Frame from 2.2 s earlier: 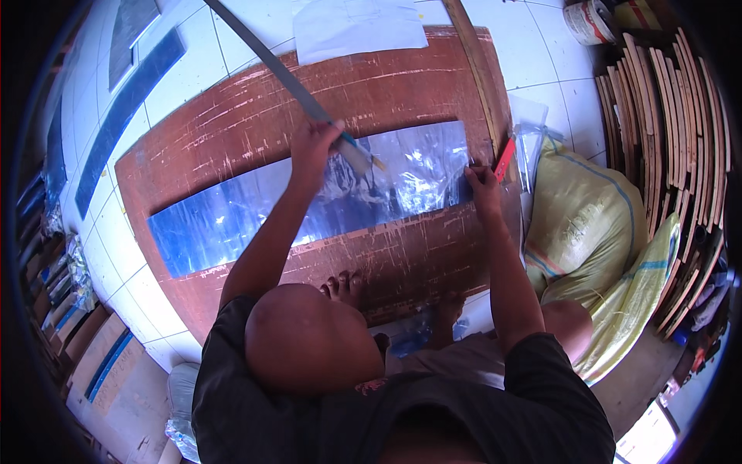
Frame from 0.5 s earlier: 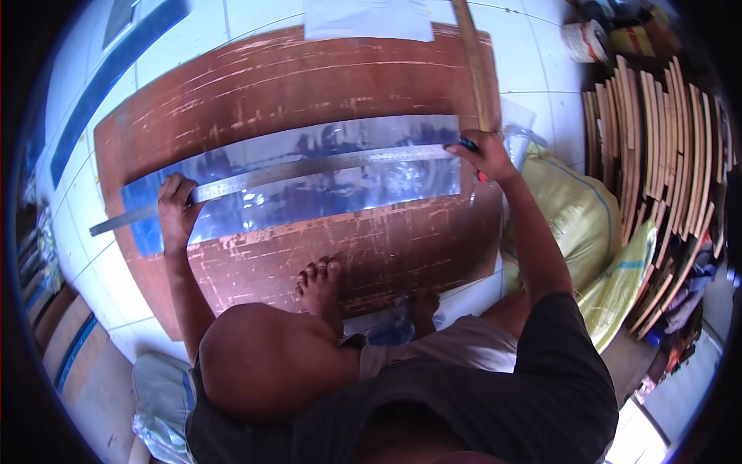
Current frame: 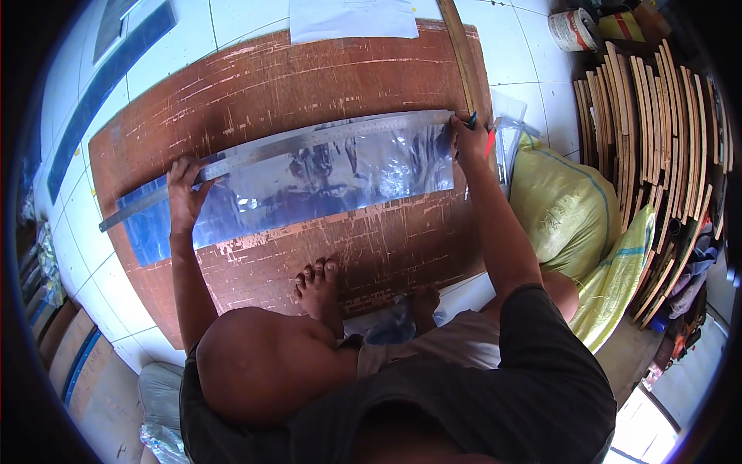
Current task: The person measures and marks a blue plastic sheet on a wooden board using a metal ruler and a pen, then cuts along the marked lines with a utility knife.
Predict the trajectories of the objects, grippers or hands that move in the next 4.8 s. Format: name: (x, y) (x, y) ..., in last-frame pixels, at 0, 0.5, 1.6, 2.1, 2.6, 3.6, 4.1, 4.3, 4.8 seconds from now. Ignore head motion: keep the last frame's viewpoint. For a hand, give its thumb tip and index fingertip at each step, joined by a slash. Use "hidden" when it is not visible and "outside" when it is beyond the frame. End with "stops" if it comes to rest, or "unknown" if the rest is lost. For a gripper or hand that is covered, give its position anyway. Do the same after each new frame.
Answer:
thin steel ruler: (276, 143) (264, 142) (242, 146) (239, 143) (202, 164) (173, 184) stops
teal and black pen: (472, 121) (475, 118) (483, 116) (483, 111) (260, 100) (140, 191) stops
left hand: (211, 179)/(203, 162) (213, 166)/(205, 149) (164, 191)/(152, 184) (165, 191)/(152, 182) (167, 190)/(153, 182) (175, 193)/(163, 185) unknown
right hand: (450, 112)/(453, 113) (454, 111)/(455, 113) (464, 108)/(468, 110) (466, 104)/(473, 108) (250, 101)/(247, 94) (131, 202)/(129, 194) stops

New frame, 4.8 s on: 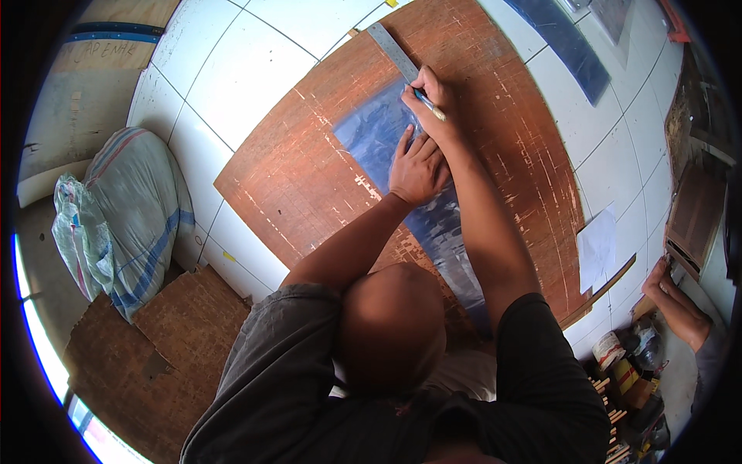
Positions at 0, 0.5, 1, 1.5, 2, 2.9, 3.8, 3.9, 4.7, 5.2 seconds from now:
thin steel ruler: (454, 154) (452, 157) (479, 182) (492, 205) (490, 272) (453, 277) (438, 239) (435, 238) (401, 211) (395, 203)
teal and black pen: (428, 103) (427, 99) (511, 216) (525, 288) (500, 311) (490, 345) (496, 348) (497, 347) (363, 160) (359, 151)
left hand: (445, 163)/(446, 139) (443, 162)/(444, 139) (440, 151)/(448, 127) (434, 143)/(444, 121) (455, 238)/(486, 222) (422, 244)/(442, 240) (390, 205)/(397, 179) (390, 203)/(399, 179) (389, 218)/(395, 195) (390, 223)/(395, 201)
right hand: (406, 85)/(418, 81) (405, 83)/(417, 79) (502, 184)/(504, 179) (517, 274)/(528, 272) (503, 296)/(509, 297) (502, 337)/(500, 337) (504, 339)/(502, 339) (508, 340)/(507, 342) (350, 135)/(361, 134) (342, 131)/(356, 129)

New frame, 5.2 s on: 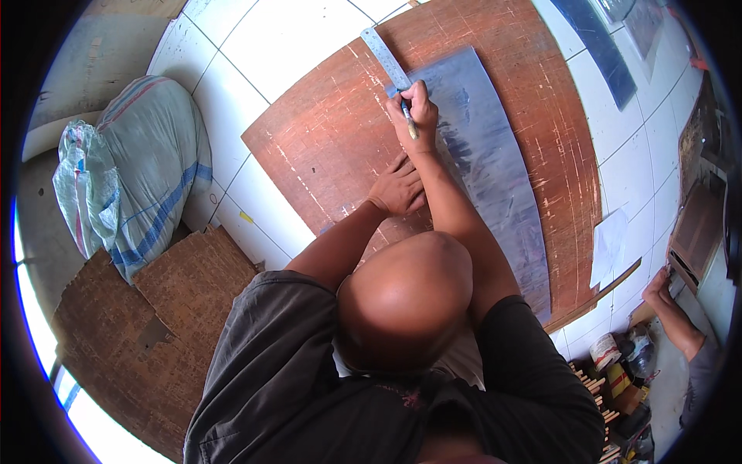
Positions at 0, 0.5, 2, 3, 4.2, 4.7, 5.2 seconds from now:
thin steel ruler: (431, 174) (430, 173) (440, 175) (492, 216) (544, 341) (546, 335) (546, 335)
teal and black pen: (407, 116) (405, 117) (448, 121) (497, 269) (540, 330) stops
left hand: (424, 193)/(431, 171) (422, 195)/(430, 173) (423, 189)/(437, 166) (419, 172)/(441, 151) (425, 161)/(439, 141) (419, 159)/(433, 138) (420, 160)/(433, 139)
right hand: (391, 94)/(407, 93) (389, 94)/(404, 94) (418, 98)/(425, 100) (492, 239)/(499, 239) (545, 313)/(547, 320) (539, 318)/(536, 323) (530, 324)/(527, 337)

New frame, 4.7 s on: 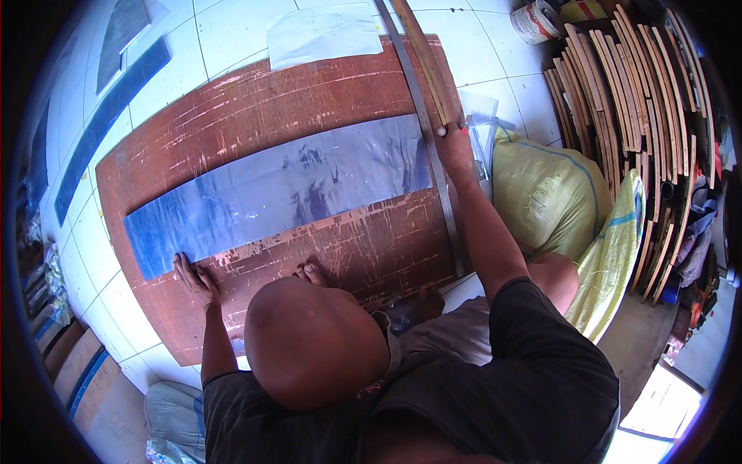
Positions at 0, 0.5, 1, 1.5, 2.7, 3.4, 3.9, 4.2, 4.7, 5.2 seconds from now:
red utility knife: (467, 130) (463, 149) (474, 134) (543, 108) (97, 64) (119, 158) (110, 179) (116, 189) stops
long brass-colored straightedge: (427, 67) (427, 67) (431, 49) (467, 37) (122, 197) (165, 248) (165, 260) (167, 244) stops
left hand: (197, 262)/(182, 249) (197, 262)/(182, 249) (198, 261)/(183, 247) (201, 262)/(183, 250) (202, 263)/(180, 298) (192, 284)/(187, 300) (189, 243)/(214, 285) (198, 241)/(211, 284) unknown
right hand: (435, 125)/(448, 127) (452, 135)/(478, 139) (458, 141)/(476, 142) (524, 108)/(532, 116) (111, 72)/(125, 55) (132, 159)/(135, 143) (122, 179)/(120, 170) (128, 185)/(127, 175) stops

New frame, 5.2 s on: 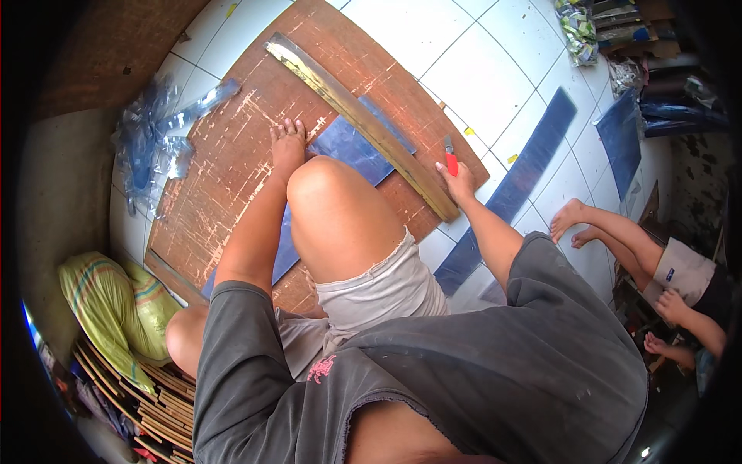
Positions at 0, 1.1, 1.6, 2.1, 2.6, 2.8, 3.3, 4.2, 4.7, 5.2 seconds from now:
red utility knife: (451, 160) (508, 202) (497, 209) (477, 154) (461, 143) (444, 154) (425, 149) stops
left hand: (314, 154)/(297, 116) (317, 144)/(306, 126) (322, 143)/(315, 123) (318, 143)/(313, 124) (318, 142)/(315, 129) (313, 143)/(308, 132) (320, 138)/(304, 129) (362, 108)/(318, 87) (361, 109)/(317, 87) unknown
right hand: (436, 161)/(448, 168) (489, 195)/(499, 203) (483, 207)/(491, 210) (461, 155)/(476, 155) (441, 144)/(450, 145) (425, 156)/(437, 157) (410, 153)/(417, 157) (412, 150)/(424, 146) (409, 154)/(415, 156) (409, 153)/(416, 158)

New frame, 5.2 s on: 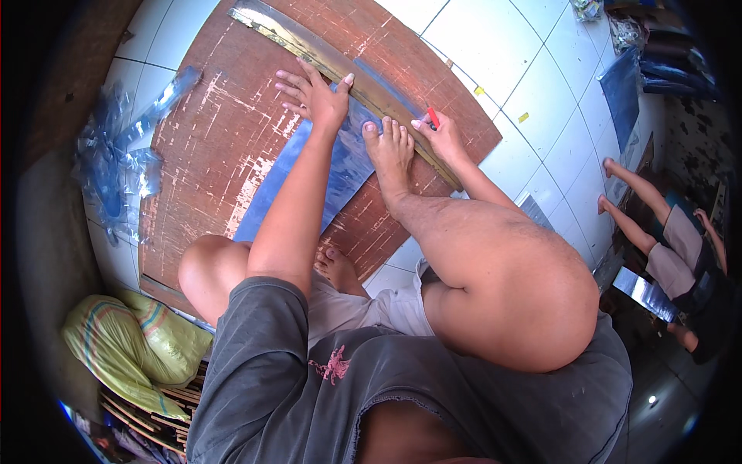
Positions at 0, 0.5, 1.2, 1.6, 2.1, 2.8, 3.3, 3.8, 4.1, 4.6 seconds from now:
red utility knife: (432, 117) (434, 114) (374, 71) (367, 74) (401, 103) (409, 91) (368, 69) (469, 141) (371, 64) (386, 94)
long brass-colored straightedge: (359, 84) (359, 81) (347, 74) hidden hidden hidden hidden (363, 71) (348, 76) (342, 80)
right hand: (414, 120)/(422, 124) (416, 121)/(425, 127) (375, 75)/(385, 74) (370, 78)/(381, 79) (398, 107)/(409, 105) (388, 99)/(398, 100) (374, 76)/(382, 77) (385, 122)/(397, 118) (375, 68)/(383, 73) (385, 97)/(392, 98)

